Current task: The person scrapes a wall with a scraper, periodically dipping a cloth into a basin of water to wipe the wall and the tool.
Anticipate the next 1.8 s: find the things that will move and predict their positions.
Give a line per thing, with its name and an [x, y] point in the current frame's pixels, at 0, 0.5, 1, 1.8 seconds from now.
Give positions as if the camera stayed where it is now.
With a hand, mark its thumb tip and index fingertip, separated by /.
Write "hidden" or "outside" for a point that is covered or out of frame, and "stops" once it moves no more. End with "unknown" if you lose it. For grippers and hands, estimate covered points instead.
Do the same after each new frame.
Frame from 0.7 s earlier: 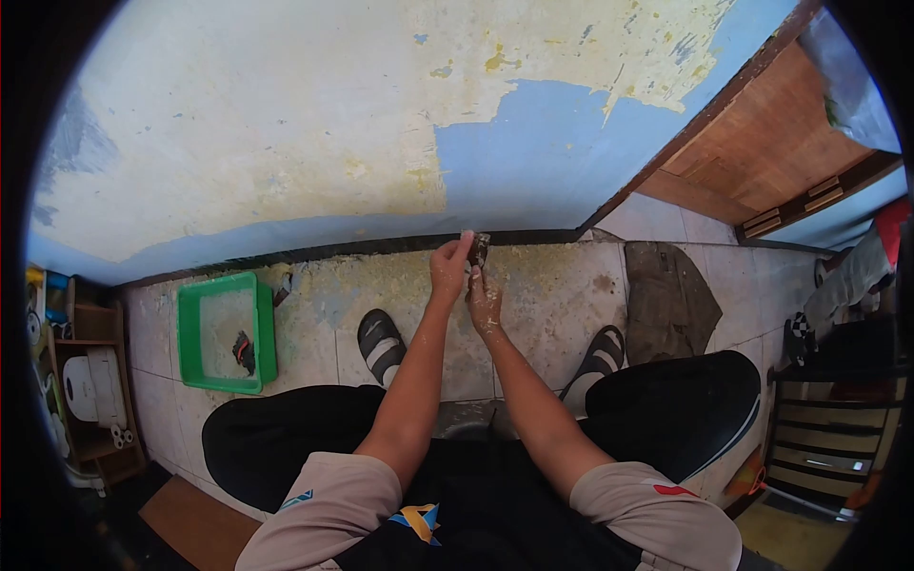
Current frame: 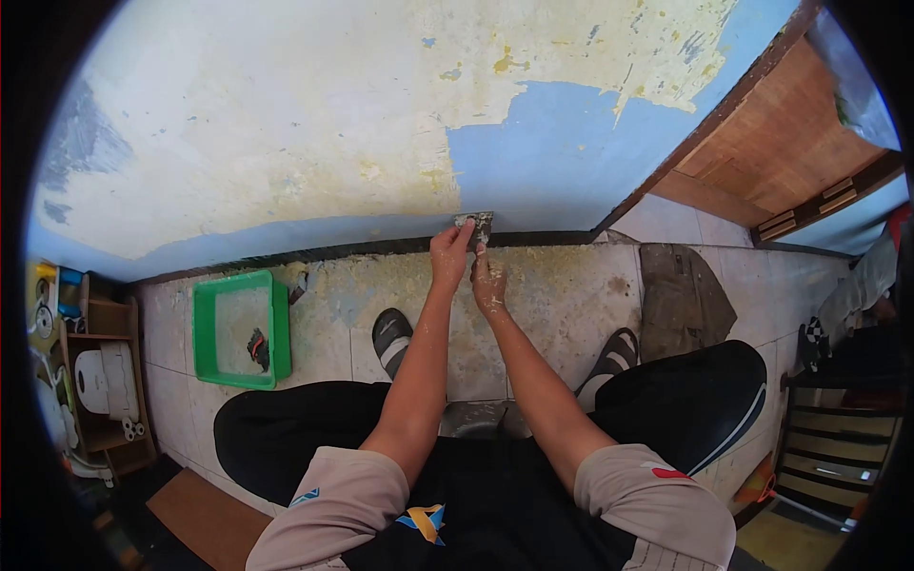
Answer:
right hand: [480, 243]/[475, 272] [477, 243]/[469, 272] [488, 242]/[488, 257] [480, 237]/[476, 256]

